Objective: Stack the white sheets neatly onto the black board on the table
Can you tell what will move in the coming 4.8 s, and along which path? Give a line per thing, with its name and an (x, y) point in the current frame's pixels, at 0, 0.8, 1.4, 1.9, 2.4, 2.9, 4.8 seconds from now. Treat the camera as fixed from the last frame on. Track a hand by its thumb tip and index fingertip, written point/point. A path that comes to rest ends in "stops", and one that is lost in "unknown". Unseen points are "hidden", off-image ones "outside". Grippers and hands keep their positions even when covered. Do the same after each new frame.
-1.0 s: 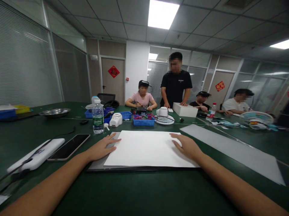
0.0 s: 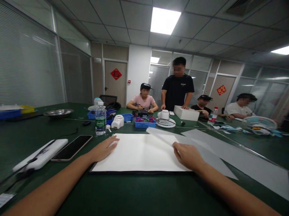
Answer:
black board: (144, 155) (144, 155) (144, 155) (144, 155) (144, 155) (146, 155) (235, 164)
translucent white sheet: (190, 147) (143, 152) (143, 152) hidden hidden hidden hidden
translucent white sheet: (239, 156) (238, 159) (179, 146) (156, 152) (147, 153) (148, 152) hidden
right hand: (175, 150)/(176, 150) (203, 146)/(205, 143) (173, 153)/(174, 155) (163, 182)/(152, 165) (162, 184)/(153, 160) (163, 176)/(157, 170) (254, 151)/(249, 148)

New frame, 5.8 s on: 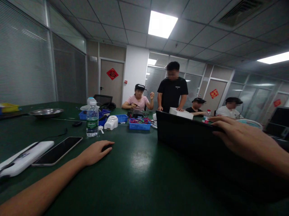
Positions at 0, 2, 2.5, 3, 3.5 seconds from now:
black board: (210, 153) (145, 166) stops
translucent white sheet: hidden hidden (198, 142) (154, 164) (144, 164)
translucent white sheet: hidden (218, 149) (196, 139) (150, 163) (144, 164)
right hand: (215, 133)/(210, 124) (213, 150)/(216, 148) (190, 148)/(189, 144) (182, 198)/(163, 179) (173, 171)/(173, 168)

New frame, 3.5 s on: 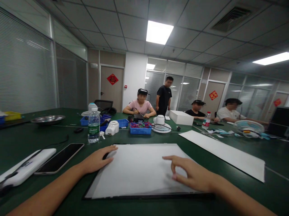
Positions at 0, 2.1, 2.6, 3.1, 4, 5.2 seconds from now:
opaque white sheet: (221, 151) (221, 151) (225, 155) (180, 157) hidden (150, 168)
right hand: (175, 176)/(175, 172) (179, 150)/(175, 143) (206, 152)/(211, 153) (173, 167)/(172, 166) unknown

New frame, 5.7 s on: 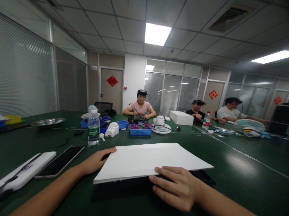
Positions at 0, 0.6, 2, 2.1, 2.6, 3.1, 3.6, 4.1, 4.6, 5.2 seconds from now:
black board: (151, 179) (156, 163) (222, 160) (221, 160) (184, 146) (141, 177) (138, 170) stops
opaque white sheet: (149, 161) (153, 155) hidden hidden (222, 157) (222, 157) (222, 157) (228, 161) (174, 155) (141, 170)
left hand: (111, 159)/(117, 149) (113, 158)/(120, 148) (114, 155)/(112, 144) (114, 155)/(112, 144) (115, 153)/(113, 144) (111, 145)/(114, 149) (115, 156)/(116, 150) (117, 156)/(115, 149) (115, 150)/(115, 148) (107, 157)/(114, 147)
right hand: (163, 193)/(156, 188) (167, 166)/(162, 163) (206, 137)/(205, 137) (205, 136)/(203, 136) (183, 135)/(183, 131) outside/(145, 193) (196, 149)/(197, 145) (196, 152)/(198, 149) (167, 165)/(165, 166) (183, 150)/(180, 144)

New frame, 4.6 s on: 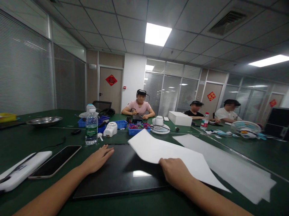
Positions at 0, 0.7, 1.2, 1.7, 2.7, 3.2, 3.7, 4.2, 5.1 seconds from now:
opaque white sheet: (174, 156) (140, 171) (137, 170) stops
translucent white sheet: (224, 160) (224, 160) (223, 162) (220, 163) (152, 165) (145, 168) (140, 169) (135, 171) (135, 171)
left hand: (113, 151)/(113, 148) (106, 158)/(113, 147) (111, 156)/(113, 150) (112, 156)/(114, 150) (112, 153)/(113, 150) (110, 155)/(111, 147) (106, 156)/(111, 148) (111, 156)/(111, 149) (111, 150)/(111, 148)
right hand: (166, 166)/(164, 167) (182, 151)/(179, 145) (192, 155)/(195, 154) (183, 158)/(187, 156) (164, 173)/(156, 165) (158, 198)/(146, 181) (162, 192)/(152, 175) (198, 154)/(202, 151) unknown

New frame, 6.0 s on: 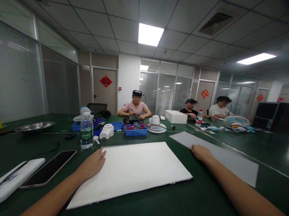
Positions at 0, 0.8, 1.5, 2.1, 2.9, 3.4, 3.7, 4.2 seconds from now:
translucent white sheet: (216, 155) (144, 168) (135, 168) stops
right hand: (191, 150)/(193, 148) (150, 190)/(147, 183) (155, 193)/(138, 187) (155, 194)/(138, 185) (159, 189)/(151, 190) (157, 188)/(153, 189) (156, 194)/(153, 190) (152, 198)/(142, 175)

